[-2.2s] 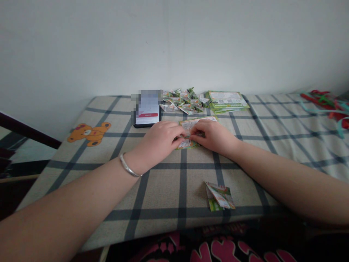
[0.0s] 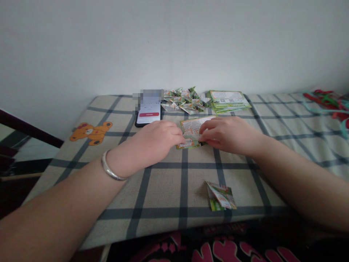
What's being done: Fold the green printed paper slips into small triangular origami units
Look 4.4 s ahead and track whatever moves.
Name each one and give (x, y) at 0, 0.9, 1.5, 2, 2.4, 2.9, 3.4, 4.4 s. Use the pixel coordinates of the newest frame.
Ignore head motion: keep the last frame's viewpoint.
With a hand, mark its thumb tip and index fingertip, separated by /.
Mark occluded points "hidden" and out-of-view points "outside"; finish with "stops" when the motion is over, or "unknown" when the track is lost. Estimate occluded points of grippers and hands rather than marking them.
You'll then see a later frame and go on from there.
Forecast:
green printed paper slip: (193, 142) (195, 141) (195, 142) (193, 142) (191, 141) (189, 140) (188, 143) (194, 135)
left hand: (175, 140)/(184, 145) (172, 140)/(180, 146) (169, 139)/(176, 147) (179, 140)/(185, 136) (184, 143)/(187, 128) (185, 142)/(187, 128) (187, 137)/(188, 121) (190, 136)/(192, 135)
right hand: (208, 140)/(202, 143) (218, 139)/(211, 142) (220, 139)/(215, 143) (203, 138)/(205, 134) (200, 138)/(202, 136) (198, 138)/(199, 137) (198, 138)/(198, 137) (203, 130)/(198, 127)

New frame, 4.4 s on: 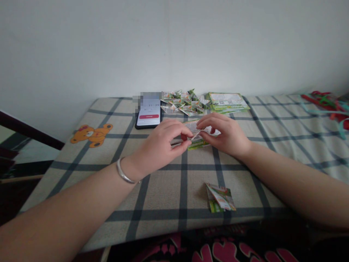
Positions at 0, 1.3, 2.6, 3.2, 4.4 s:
left hand: (189, 139)/(191, 138) (182, 138)/(184, 139) (175, 133)/(184, 134) (186, 149)/(185, 140) (185, 140)/(179, 140)
right hand: (202, 133)/(197, 130) (200, 139)/(197, 137) (199, 144)/(197, 143) (198, 145)/(200, 145) (196, 138)/(197, 139)

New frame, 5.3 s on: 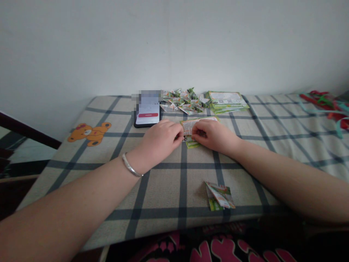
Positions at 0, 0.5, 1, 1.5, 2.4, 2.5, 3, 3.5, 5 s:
left hand: (181, 137)/(180, 139) (181, 139)/(185, 140) (183, 142)/(189, 141) (184, 143)/(188, 142) (179, 141)/(183, 143) (178, 141)/(182, 143) (175, 140)/(178, 144) (172, 140)/(177, 145) (173, 141)/(174, 143)
right hand: (195, 136)/(195, 137) (196, 135)/(195, 137) (196, 135)/(195, 137) (200, 139)/(192, 143) (208, 139)/(197, 144) (209, 139)/(198, 144) (212, 138)/(202, 144) (216, 137)/(206, 144) (205, 137)/(205, 135)

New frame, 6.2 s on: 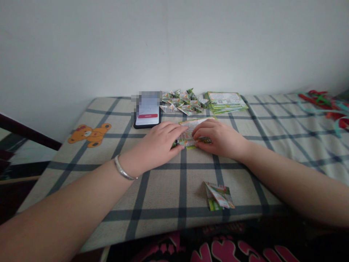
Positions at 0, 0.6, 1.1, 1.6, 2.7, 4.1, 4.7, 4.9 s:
green printed paper slip: (189, 142) (187, 139) (189, 137) (190, 136) (188, 134) (190, 139) (191, 135) (191, 134)
left hand: (184, 145)/(188, 129) (182, 142)/(195, 131) (183, 140)/(193, 133) (186, 139)/(183, 141) (185, 137)/(180, 142) (187, 137)/(184, 144) (186, 137)/(184, 143) (186, 136)/(184, 140)
right hand: (197, 144)/(194, 142) (196, 142)/(194, 140) (197, 139)/(196, 140) (195, 140)/(195, 140) (196, 136)/(194, 134) (194, 137)/(195, 139) (196, 135)/(197, 137) (196, 134)/(196, 135)

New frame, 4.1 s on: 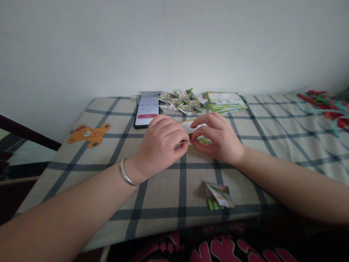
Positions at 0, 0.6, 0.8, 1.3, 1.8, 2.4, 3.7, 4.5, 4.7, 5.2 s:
green printed paper slip: (190, 140) (191, 136) (191, 135) (188, 135) (188, 135) (187, 130) (189, 134) (191, 131) (189, 132) (188, 134)
left hand: (187, 138)/(184, 145) (186, 138)/(184, 144) (186, 137)/(184, 141) (181, 138)/(183, 133) (183, 139)/(184, 138) (180, 136)/(181, 127) (187, 143)/(193, 123) (181, 140)/(193, 123) (181, 137)/(191, 122) (182, 135)/(185, 131)
right hand: (194, 138)/(195, 140) (196, 136)/(196, 138) (196, 135)/(196, 137) (200, 133)/(200, 136) (195, 137)/(194, 136) (199, 130)/(199, 131) (192, 140)/(185, 136) (195, 136)/(190, 136) stops

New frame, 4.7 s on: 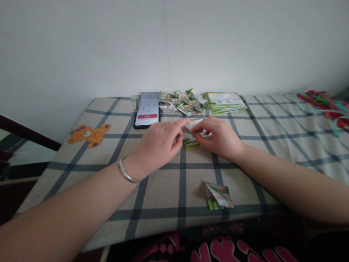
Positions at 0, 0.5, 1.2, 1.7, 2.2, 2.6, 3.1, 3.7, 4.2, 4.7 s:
left hand: (180, 137)/(190, 121) (181, 135)/(185, 131) (183, 139)/(184, 135) (182, 136)/(182, 136) stops

